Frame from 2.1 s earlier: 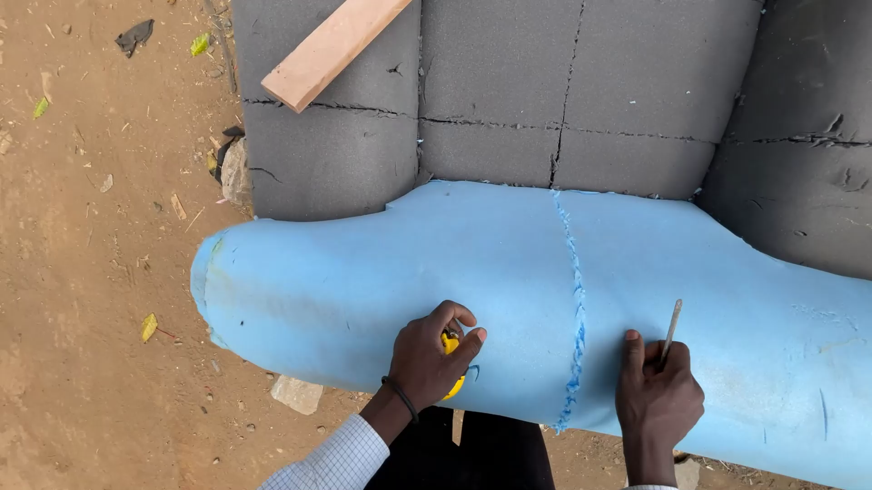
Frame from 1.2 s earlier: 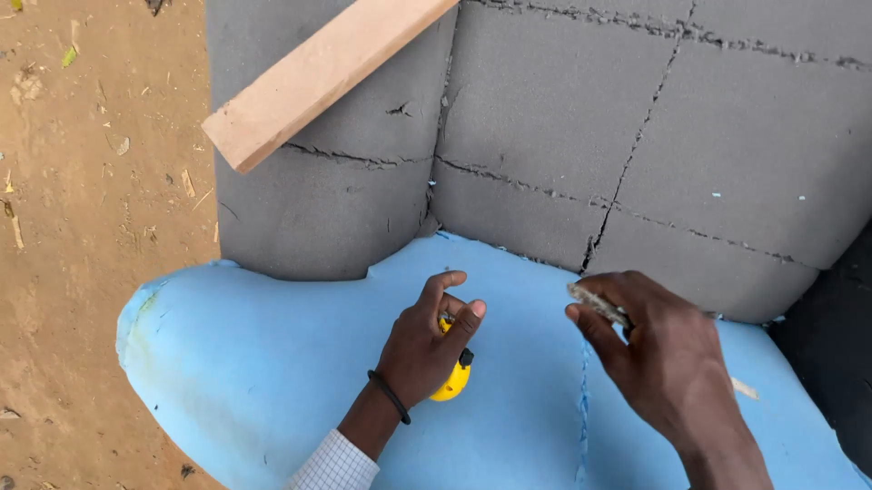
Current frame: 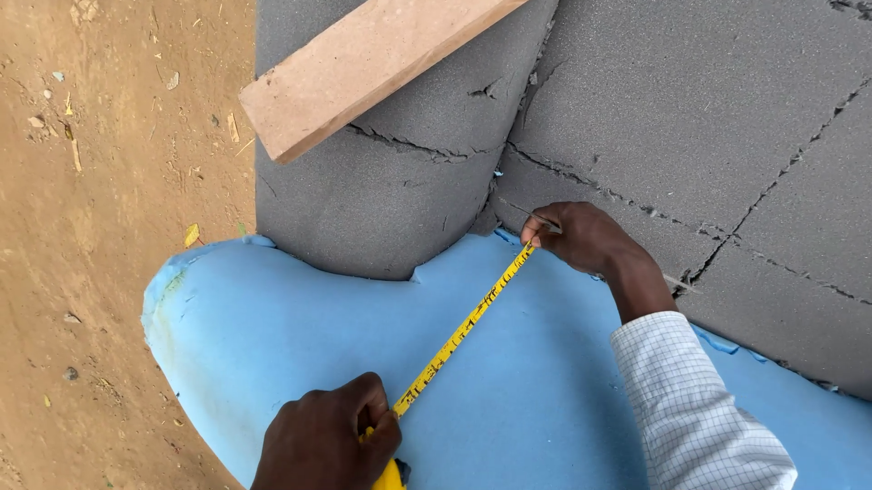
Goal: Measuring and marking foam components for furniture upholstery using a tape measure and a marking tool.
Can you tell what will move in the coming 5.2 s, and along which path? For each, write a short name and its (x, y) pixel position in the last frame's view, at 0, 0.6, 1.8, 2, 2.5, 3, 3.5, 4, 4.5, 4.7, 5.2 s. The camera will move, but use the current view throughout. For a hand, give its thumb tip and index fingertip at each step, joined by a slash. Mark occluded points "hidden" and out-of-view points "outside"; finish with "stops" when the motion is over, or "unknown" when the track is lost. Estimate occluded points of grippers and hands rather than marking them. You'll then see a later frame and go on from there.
yellow tape measure: (388, 474) (411, 415) (418, 407) (418, 408) (419, 406) (417, 408) (419, 408) (418, 407) (423, 412) stops
thin metal hacksaw blade: (552, 227) (646, 227) (540, 290) (536, 293) (546, 281) (559, 275) (551, 277) stops
left hand: (387, 418)/(370, 431) (420, 347)/(406, 356) (431, 341)/(415, 350) (430, 341)/(417, 349) (432, 342)/(417, 350) stops
right hand: (536, 239)/(525, 245) (628, 225)/(637, 194) (559, 296)/(528, 282) (554, 295)/(526, 284) (568, 287)/(541, 274) (583, 278)/(556, 265) (574, 282)/(546, 269) stops

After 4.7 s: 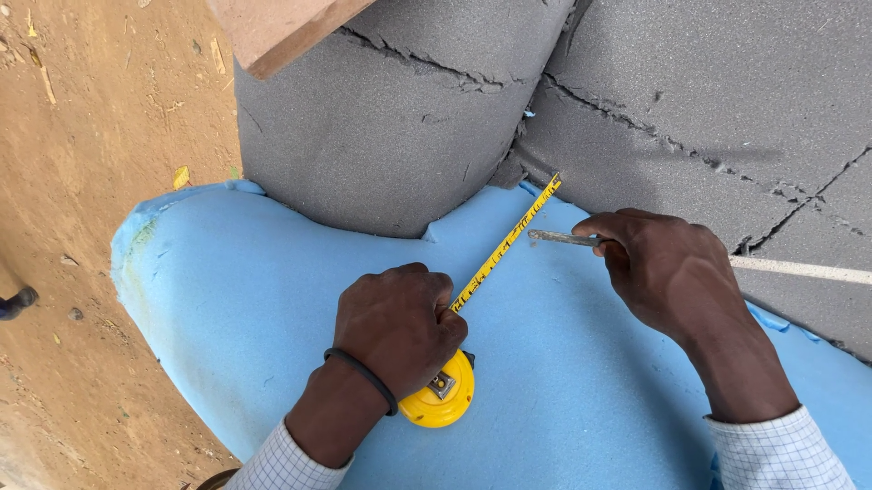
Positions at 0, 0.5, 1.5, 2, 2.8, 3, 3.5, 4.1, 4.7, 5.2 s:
thin metal hacksaw blade: (586, 241) (586, 240) (567, 260) (565, 263) (557, 270) (557, 272) (575, 258) (562, 271) (553, 275) (556, 278)
right hand: (615, 247)/(580, 233) (616, 246)/(581, 231) (598, 263)/(560, 251) (594, 265)/(559, 256) (585, 272)/(549, 264) (583, 274)/(549, 264) (606, 265)/(571, 252) (591, 276)/(556, 264) (577, 277)/(545, 268) (580, 281)/(547, 273)

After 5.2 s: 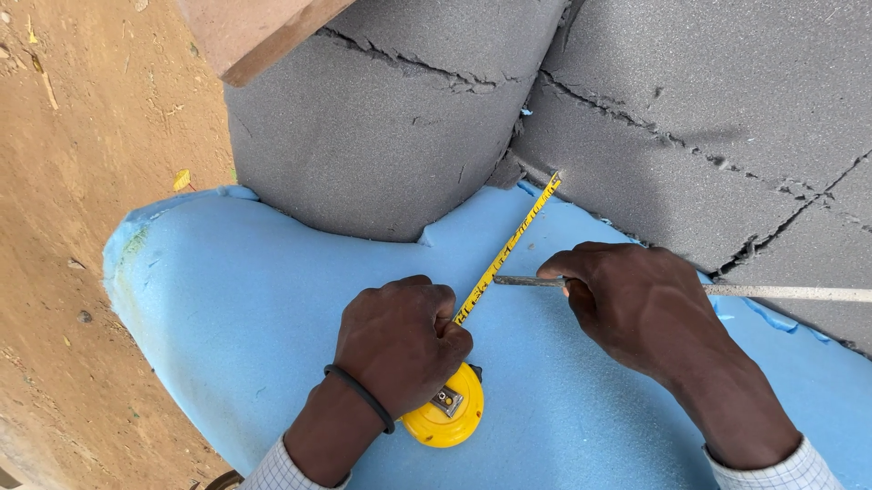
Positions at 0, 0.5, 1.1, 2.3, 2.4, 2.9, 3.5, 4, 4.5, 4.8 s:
yellow tape measure: (446, 407) (446, 407) (445, 402) outside outside outside outside outside outside outside
thin metal hacksaw blade: (550, 282) (569, 289) (542, 271) outside outside outside outside outside outside outside
left hand: (457, 330)/(438, 337) (458, 329)/(438, 338) (448, 325)/(429, 335) outside outside outside outside outside outside outside
right hand: (575, 285)/(542, 276) (599, 292)/(556, 281) (567, 278)/(532, 265) outside outside outside outside outside outside outside

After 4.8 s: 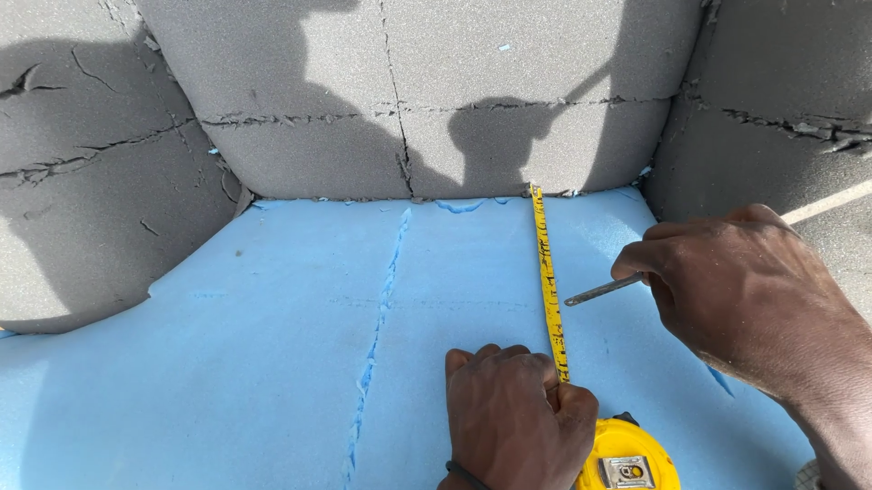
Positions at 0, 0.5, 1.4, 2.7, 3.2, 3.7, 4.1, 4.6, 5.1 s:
yellow tape measure: (624, 463) (626, 463) (625, 462) (629, 463) (629, 464) (628, 464) (628, 465) (612, 463) (577, 468)
thin metal hacksaw blade: (625, 283) (620, 289) (619, 287) (616, 276) (607, 275) (617, 291) (616, 292) (643, 290) (673, 290)
left hand: (574, 388)/(557, 401) (572, 390)/(561, 411) (572, 389)/(560, 405) (576, 388)/(559, 401) (578, 389)/(561, 407) (577, 389)/(558, 401) (577, 389)/(557, 403) (553, 397)/(542, 418) (516, 404)/(497, 428)
right hand: (672, 265)/(623, 277) (663, 269)/(621, 288) (663, 270)/(620, 283) (650, 258)/(614, 272) (650, 262)/(601, 273) (655, 273)/(615, 286) (653, 274)/(613, 291) (688, 264)/(645, 292) (715, 283)/(683, 297)

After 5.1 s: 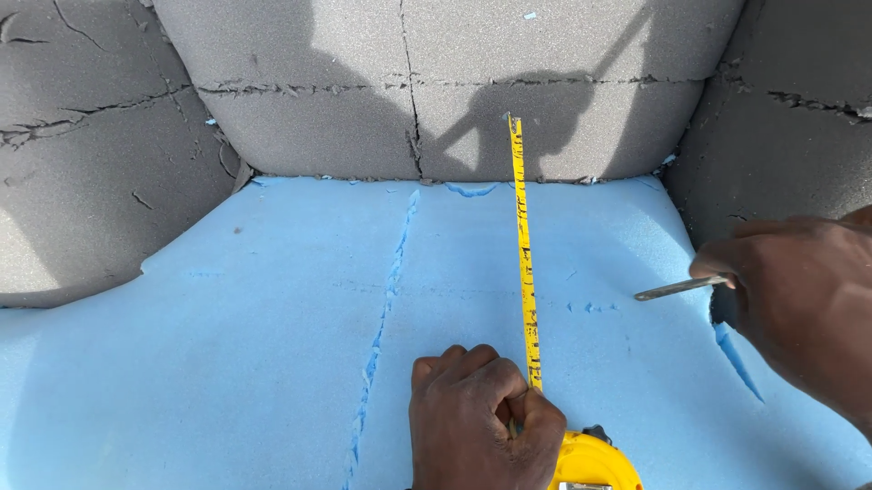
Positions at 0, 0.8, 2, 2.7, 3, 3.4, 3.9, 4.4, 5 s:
yellow tape measure: (591, 467) (579, 449) (380, 441) (394, 421) (389, 421) (399, 421) (391, 412) (384, 414) (384, 416)
thin metal hacksaw blade: (698, 283) (669, 291) (665, 221) (645, 217) (477, 243) (437, 254) (441, 252) (437, 259) (433, 265)
left hand: (526, 397)/(507, 421) (538, 376)/(526, 396) (362, 380)/(339, 409) (372, 360)/(358, 393) (363, 361)/(340, 389) (380, 353)/(359, 387) (366, 364)/(347, 393) stops
right hand: (745, 277)/(708, 291) (707, 272)/(666, 278) (687, 215)/(665, 210) (666, 215)/(645, 210) (502, 232)/(476, 240) (461, 247)/(438, 251) (468, 249)/(441, 250) (468, 258)/(437, 257) (463, 263)/(434, 264)

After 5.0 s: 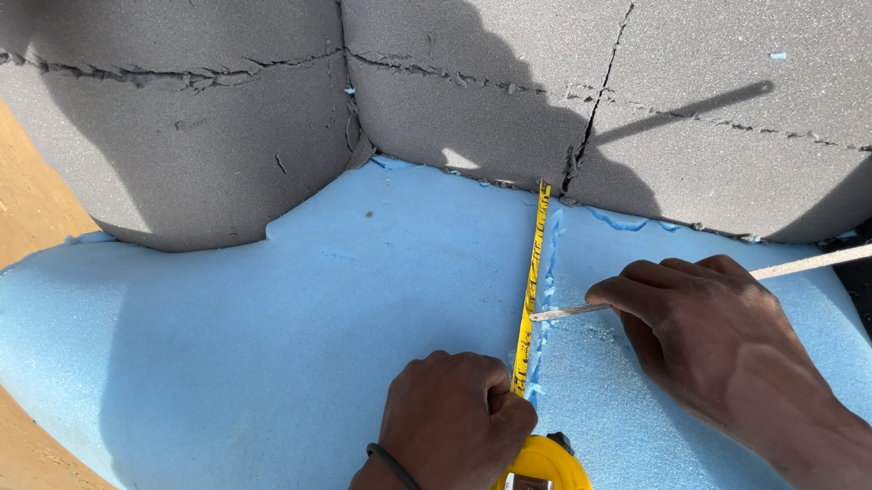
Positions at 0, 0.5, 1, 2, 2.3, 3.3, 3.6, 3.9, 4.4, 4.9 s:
yellow tape measure: (544, 467) (457, 464) (443, 458) (369, 479) outside (464, 245) (455, 216) (477, 155) outside outside
thin metal hacksaw blade: (593, 308) (582, 314) (613, 306) (676, 269) (701, 255) (508, 228) (494, 204) (543, 177) outside outside
left hand: (519, 402)/(494, 427) (443, 406)/(421, 426) (429, 403)/(416, 423) (384, 416)/(412, 422) (327, 439)/(353, 458) (484, 288)/(511, 150) (481, 276)/(505, 108) (485, 217)/outside outside outside
right hand: (633, 315)/(591, 306) (626, 327)/(588, 310) (656, 319)/(614, 301) unknown

